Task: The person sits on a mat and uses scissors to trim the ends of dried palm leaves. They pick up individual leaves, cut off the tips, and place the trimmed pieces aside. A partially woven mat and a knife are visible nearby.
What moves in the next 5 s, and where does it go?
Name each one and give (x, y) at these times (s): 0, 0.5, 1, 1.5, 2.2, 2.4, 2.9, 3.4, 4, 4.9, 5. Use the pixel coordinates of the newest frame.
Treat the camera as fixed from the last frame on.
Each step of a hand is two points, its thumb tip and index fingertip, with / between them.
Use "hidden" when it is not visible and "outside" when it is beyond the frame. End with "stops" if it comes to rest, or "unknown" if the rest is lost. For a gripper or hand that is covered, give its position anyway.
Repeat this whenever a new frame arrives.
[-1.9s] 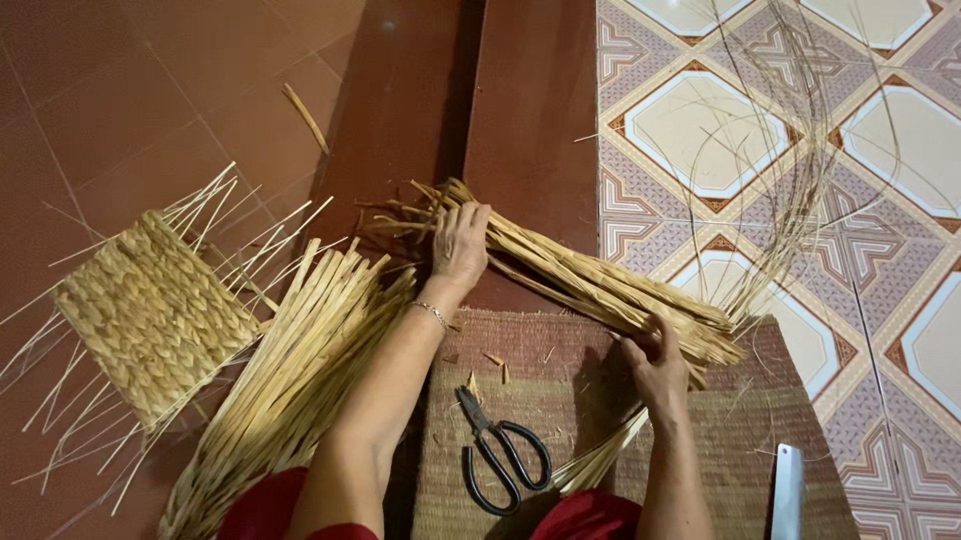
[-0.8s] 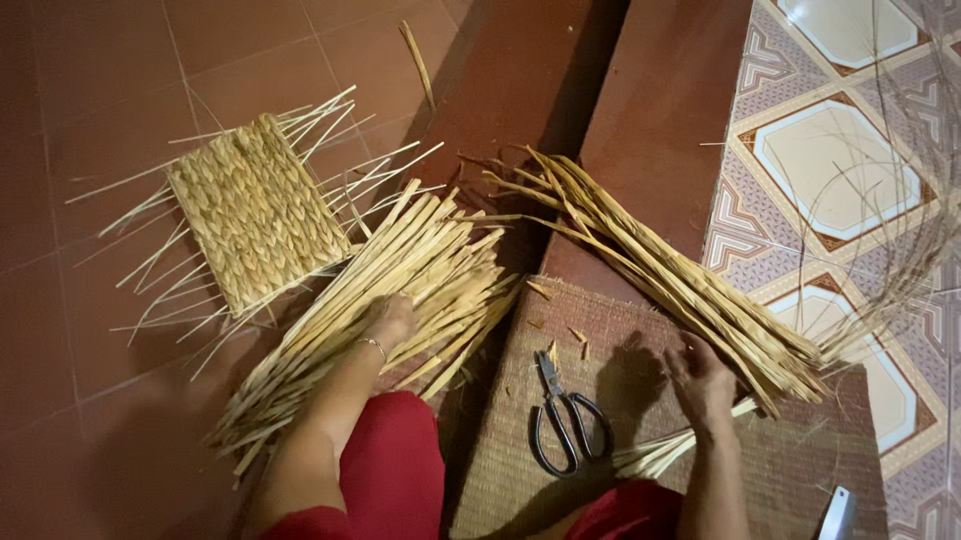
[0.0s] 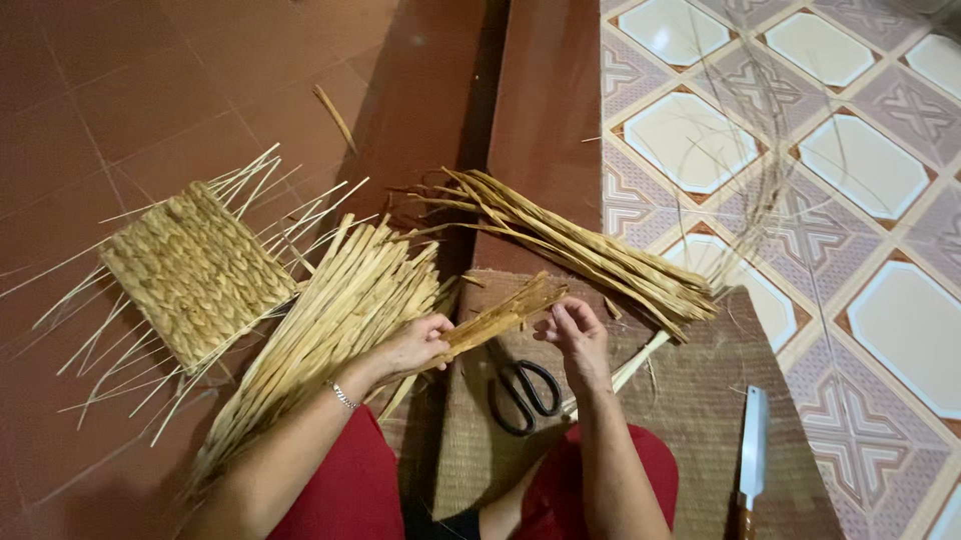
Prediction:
black-handled scissors: (517, 382) (517, 382) (517, 382) (511, 369) (527, 359) (500, 363) (482, 373) (480, 376) (486, 375) (494, 377) (494, 377)
dried palm leaf: (468, 339) (481, 363) (471, 386) (437, 353) (446, 360) (452, 356) (455, 372) (455, 372) (457, 374) (456, 379) (454, 382)
dried palm leaf: (463, 328) (487, 344) (395, 391) stops
left hand: (447, 347)/(453, 338) (499, 332)/(500, 321) (492, 326)/(497, 326) (427, 290)/(427, 297) (434, 299)/(434, 305) (442, 302)/(442, 305) (454, 313)/(455, 315) (453, 312)/(453, 322) (457, 319)/(455, 327) (462, 326)/(462, 332) (463, 329)/(464, 335)
right hand: (556, 307)/(555, 301) (540, 318)/(539, 322) (504, 337)/(503, 337) (521, 381)/(530, 354) (519, 373)/(537, 337) (481, 379)/(503, 323) (464, 389)/(487, 330) (460, 388)/(483, 334) (475, 375)/(485, 336) (480, 373)/(482, 348) (481, 372)/(485, 346)

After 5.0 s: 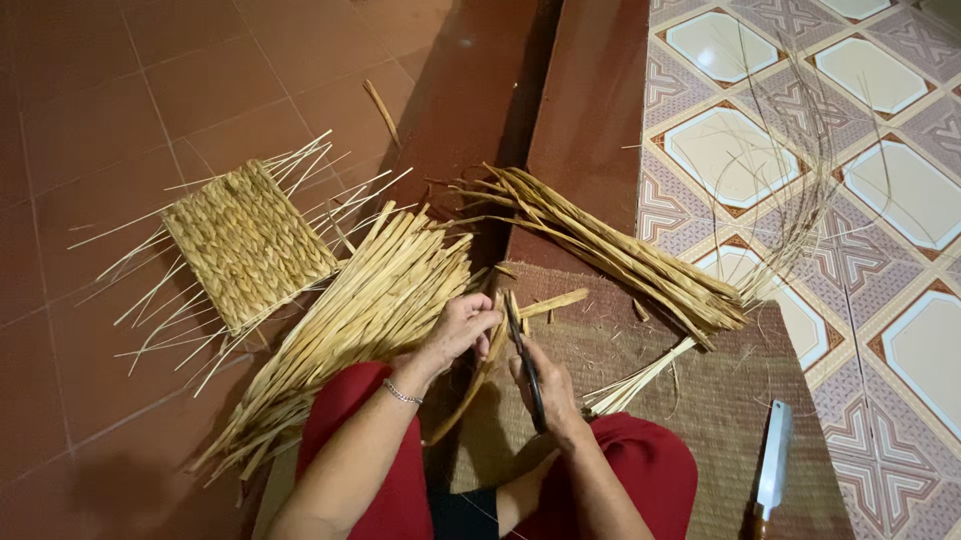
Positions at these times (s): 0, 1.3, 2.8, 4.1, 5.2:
black-handled scissors: (526, 364) (536, 382) (550, 374) stops
dried palm leaf: (486, 366) (478, 329) (483, 332) (500, 317) (519, 334)
left hand: (499, 316)/(499, 322) (504, 327)/(523, 312) (509, 337)/(511, 348) (473, 325)/(478, 330) (507, 337)/(507, 343)
right hand: (514, 359)/(518, 335) (536, 338)/(544, 315) (546, 340)/(540, 337) (606, 326)/(608, 317) (537, 335)/(533, 336)

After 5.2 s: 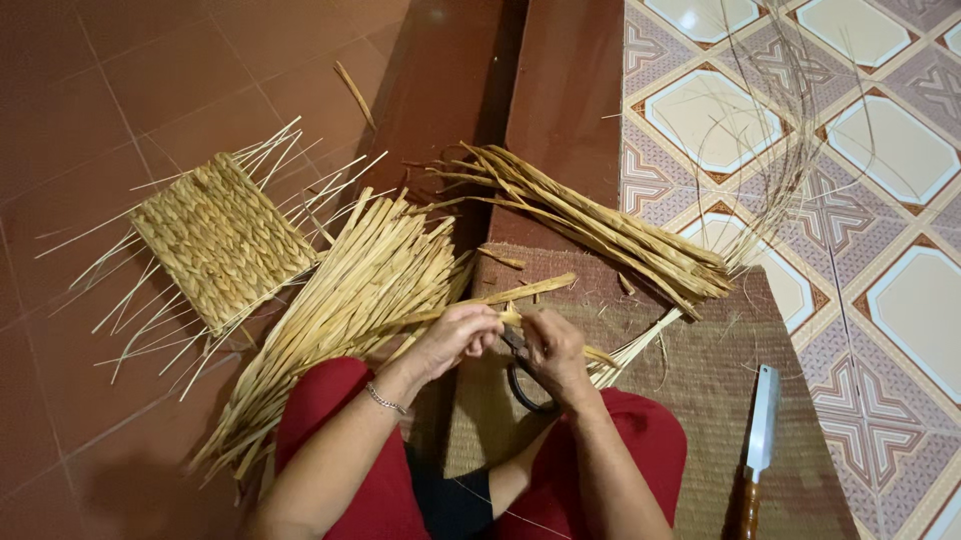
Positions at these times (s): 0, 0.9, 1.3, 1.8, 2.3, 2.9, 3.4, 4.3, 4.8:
dried palm leaf: (508, 320) (518, 325) (511, 325) (521, 303) (508, 319) (513, 322) (505, 316) (512, 324) (497, 302)
left hand: (495, 324)/(496, 330) (517, 330)/(522, 317) (507, 317)/(511, 317) (445, 303)/(449, 301) (479, 310)/(488, 284) (495, 329)/(497, 338) (491, 309)/(492, 311) (504, 318)/(508, 317) (447, 301)/(452, 289)
right hand: (526, 319)/(522, 321) (532, 321)/(531, 316) (520, 330)/(523, 329) (595, 305)/(593, 295) (532, 326)/(532, 334) (534, 313)/(535, 318) (526, 319)/(525, 322) (519, 328)/(520, 322) (586, 317)/(591, 309)

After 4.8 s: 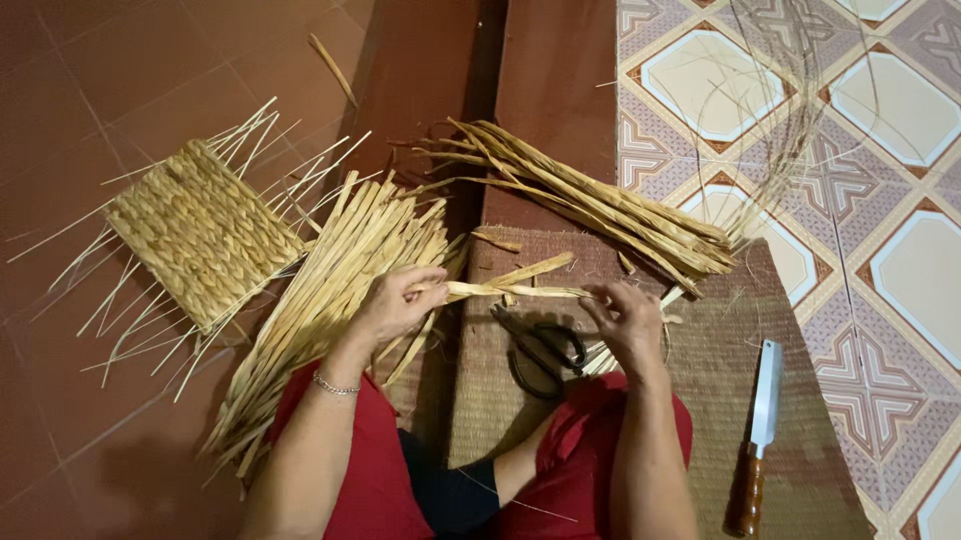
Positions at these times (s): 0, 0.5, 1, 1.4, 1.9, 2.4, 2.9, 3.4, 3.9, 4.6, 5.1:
dried palm leaf: (488, 289) (443, 298) (475, 179) (553, 192) hidden hidden hidden hidden hidden hidden hidden
dried palm leaf: (493, 282) (493, 282) (493, 282) (468, 289) (453, 276) (424, 292) (482, 307) (483, 299) (486, 291) (499, 291) (492, 271)
left hand: (437, 293)/(441, 280) (379, 287)/(376, 287) (452, 152)/(460, 153) (488, 284)/(491, 282) (491, 292)/(499, 262) (454, 293)/(460, 284) (474, 314)/(473, 324) (472, 300)/(471, 301) (469, 293)/(472, 292) (500, 301)/(503, 282) (466, 281)/(481, 267)
right hand: (581, 303)/(585, 294) (616, 316)/(628, 310) (683, 246)/(686, 240) (654, 247)/(669, 234) (534, 278)/(528, 260) (525, 309)/(512, 294) (522, 285)/(522, 291) (517, 307)/(514, 310) (505, 305)/(505, 299) (510, 289)/(510, 281) (527, 291)/(532, 265)

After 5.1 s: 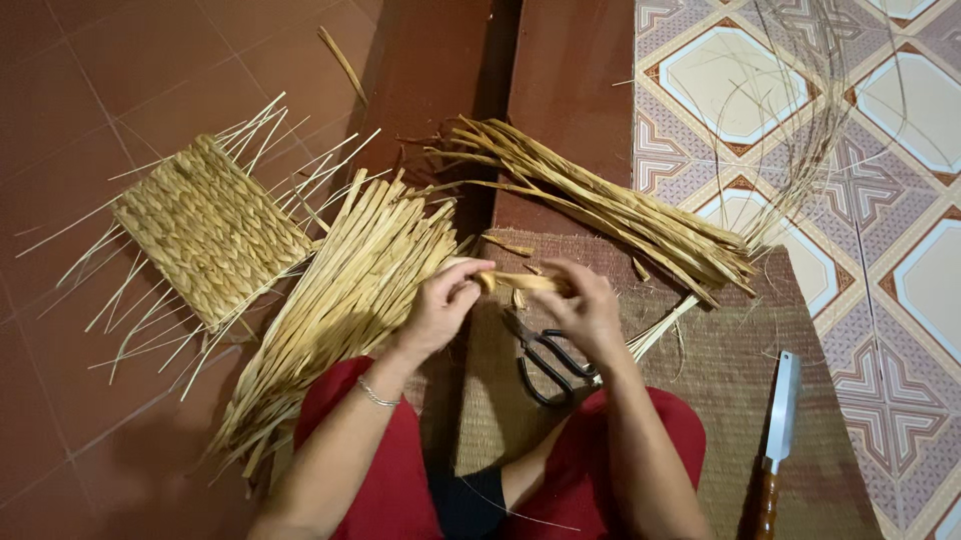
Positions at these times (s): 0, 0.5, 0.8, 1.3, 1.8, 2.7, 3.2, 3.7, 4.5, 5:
black-handled scissors: (545, 357) (545, 357) (545, 357) (545, 357) (537, 353) (505, 334) (504, 347) (519, 344) (507, 350) (511, 350)
dried palm leaf: (503, 279) (529, 288) (532, 289) (514, 288) (475, 303) (476, 310) (476, 321) stops
left hand: (477, 287)/(492, 273) (491, 312)/(495, 289) (494, 309)/(499, 311) (504, 298)/(505, 293) (475, 274)/(475, 267) (476, 279)/(477, 272) (478, 287)/(479, 286) (471, 280)/(476, 288) (478, 287)/(474, 295) (477, 287)/(476, 291)
right hand: (539, 299)/(544, 271) (584, 273)/(594, 250) (607, 266)/(617, 259) (530, 295)/(535, 264) (551, 367)/(558, 330) (492, 343)/(518, 286) (490, 352)/(508, 298) (524, 328)/(507, 350) (493, 356)/(509, 304) (498, 353)/(513, 307)

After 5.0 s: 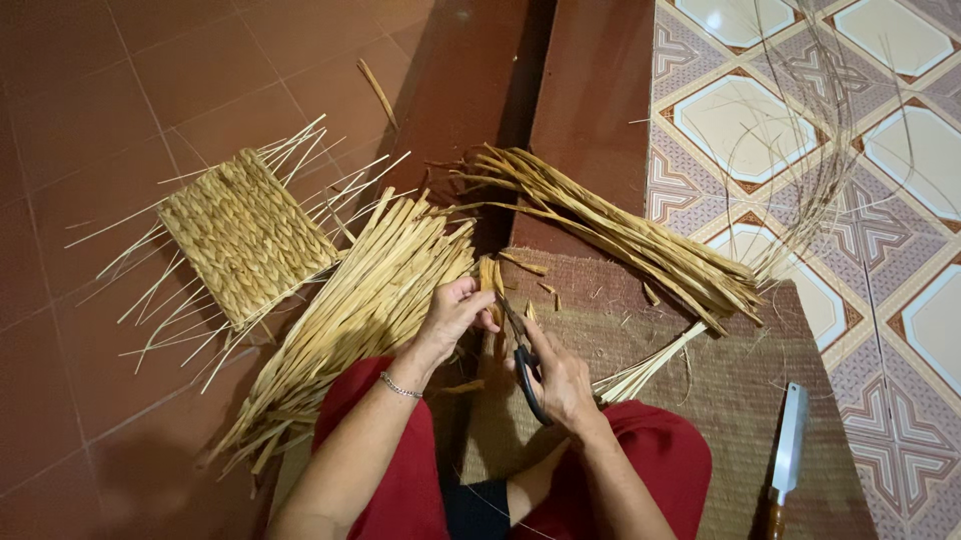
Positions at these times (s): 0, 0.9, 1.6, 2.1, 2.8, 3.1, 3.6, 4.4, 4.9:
black-handled scissors: (524, 355) (522, 353) (529, 357) (535, 357) (533, 355) (535, 355) (534, 356) (538, 355) (539, 380)
dried palm leaf: (493, 333) (498, 336) (507, 333) (506, 332) (501, 336) (502, 340) (500, 340) (499, 338) (531, 322)
left hand: (493, 296)/(492, 299) (499, 300)/(495, 306) (502, 298)/(505, 306) (504, 301)/(507, 310) (497, 298)/(501, 303) (500, 297)/(505, 304) (498, 300)/(503, 307) (503, 308)/(506, 306) (533, 329)/(529, 329)
right hand: (511, 359)/(527, 316) (512, 354)/(521, 315) (517, 351)/(519, 323) (522, 350)/(522, 319) (524, 349)/(522, 324) (523, 351)/(516, 335) (523, 352)/(517, 330) (534, 372)/(548, 333) (546, 316)/(539, 320)

